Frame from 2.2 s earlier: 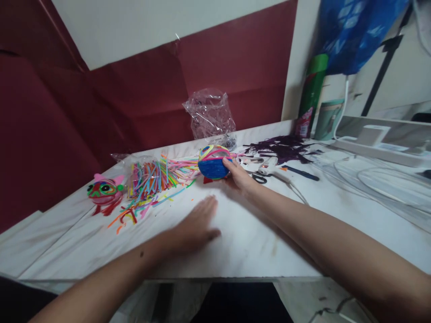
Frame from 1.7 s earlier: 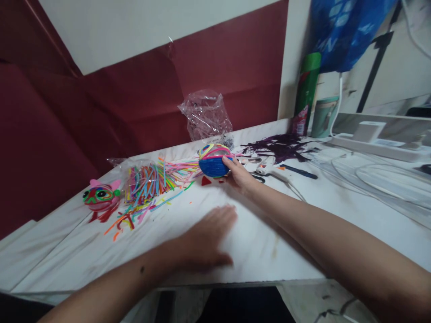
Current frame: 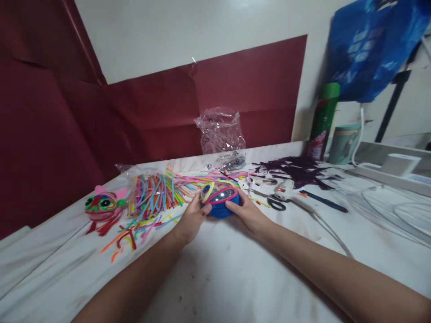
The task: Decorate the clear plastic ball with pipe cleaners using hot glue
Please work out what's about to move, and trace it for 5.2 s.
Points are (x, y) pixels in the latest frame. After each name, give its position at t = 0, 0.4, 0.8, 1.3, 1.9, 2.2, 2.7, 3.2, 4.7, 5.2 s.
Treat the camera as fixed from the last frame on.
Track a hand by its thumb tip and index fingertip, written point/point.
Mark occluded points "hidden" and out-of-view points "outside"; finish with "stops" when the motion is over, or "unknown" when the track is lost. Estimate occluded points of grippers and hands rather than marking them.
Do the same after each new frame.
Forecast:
clear plastic ball decorated with pipe cleaners: (220, 199) (213, 202) (211, 204) (212, 203) (211, 205) (210, 208) (211, 210) (216, 220) stops
left hand: (211, 202)/(210, 189) (205, 202)/(208, 192) (205, 204)/(208, 192) (206, 207)/(205, 191) (206, 211)/(206, 193) (208, 214)/(207, 194) (203, 204)/(202, 196) (204, 202)/(203, 206) (213, 210)/(211, 216) (215, 212)/(211, 217)
right hand: (226, 201)/(226, 186) (224, 203)/(222, 191) (226, 203)/(222, 191) (222, 206)/(223, 191) (220, 208)/(223, 188) (218, 211)/(220, 191) (219, 211)/(221, 192) (223, 207)/(219, 206) (218, 213)/(213, 220) (228, 205)/(228, 218)

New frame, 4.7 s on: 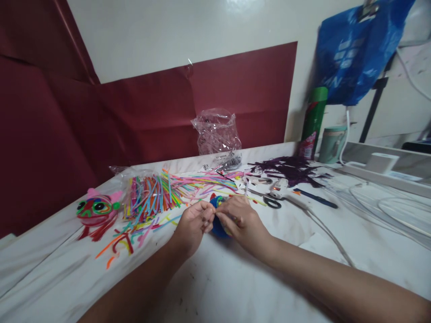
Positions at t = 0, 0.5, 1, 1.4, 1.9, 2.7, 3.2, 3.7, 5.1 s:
clear plastic ball decorated with pipe cleaners: (220, 218) (220, 218) (220, 218) (220, 218) (220, 218) (220, 218) (219, 209) (212, 209) (209, 210)
left hand: (214, 209)/(212, 215) (216, 211)/(212, 217) (218, 210)/(211, 216) (214, 208)/(210, 213) (215, 209)/(212, 216) (212, 208)/(208, 207) (212, 210)/(209, 199) (207, 204)/(202, 195) (215, 222)/(202, 192)
right hand: (218, 213)/(214, 220) (229, 204)/(229, 217) (220, 215)/(219, 226) (219, 213)/(218, 222) (218, 215)/(217, 224) (242, 181)/(242, 180) (228, 198)/(227, 197) (226, 198)/(227, 205) (226, 206)/(227, 205)

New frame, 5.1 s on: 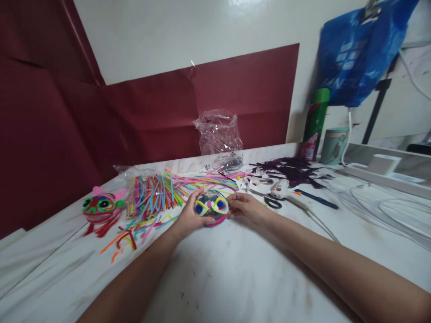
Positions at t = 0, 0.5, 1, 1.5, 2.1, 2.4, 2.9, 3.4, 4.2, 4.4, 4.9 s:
clear plastic ball decorated with pipe cleaners: (211, 207) (216, 202) stops
white hot glue gun: (280, 188) (280, 188) (280, 188) (282, 182) (266, 176) (249, 205) (249, 211) stops
left hand: (216, 220)/(204, 191) (217, 212)/(205, 189) (217, 210)/(204, 189) (217, 212)/(204, 189) (219, 216)/(205, 192) (220, 218)/(205, 193) (221, 219)/(208, 193) stops
right hand: (227, 205)/(228, 204) (289, 134)/(287, 136) unknown

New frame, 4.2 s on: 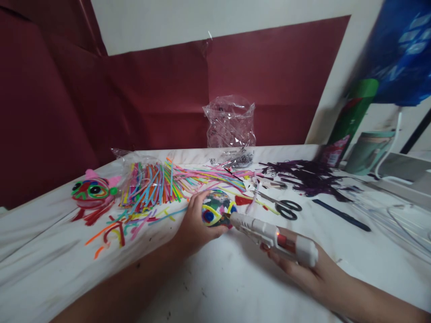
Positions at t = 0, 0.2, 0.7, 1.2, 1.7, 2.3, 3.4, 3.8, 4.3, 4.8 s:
right hand: (269, 255)/(263, 250) (269, 255)/(264, 252) (268, 257)/(265, 253) (269, 256)/(265, 252) (267, 257)/(264, 254) (270, 255)/(269, 257) (273, 253)/(272, 257) (273, 254)/(274, 260) (271, 255)/(277, 263) (271, 254)/(278, 262)

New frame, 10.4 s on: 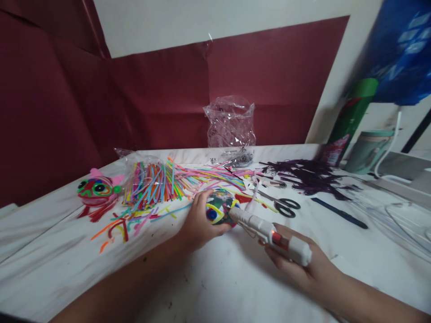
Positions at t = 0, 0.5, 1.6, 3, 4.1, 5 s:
right hand: (267, 247)/(268, 253) (271, 245)/(271, 251) (269, 244)/(272, 253) (268, 245)/(269, 251) (269, 248)/(269, 253) (269, 250)/(275, 259)

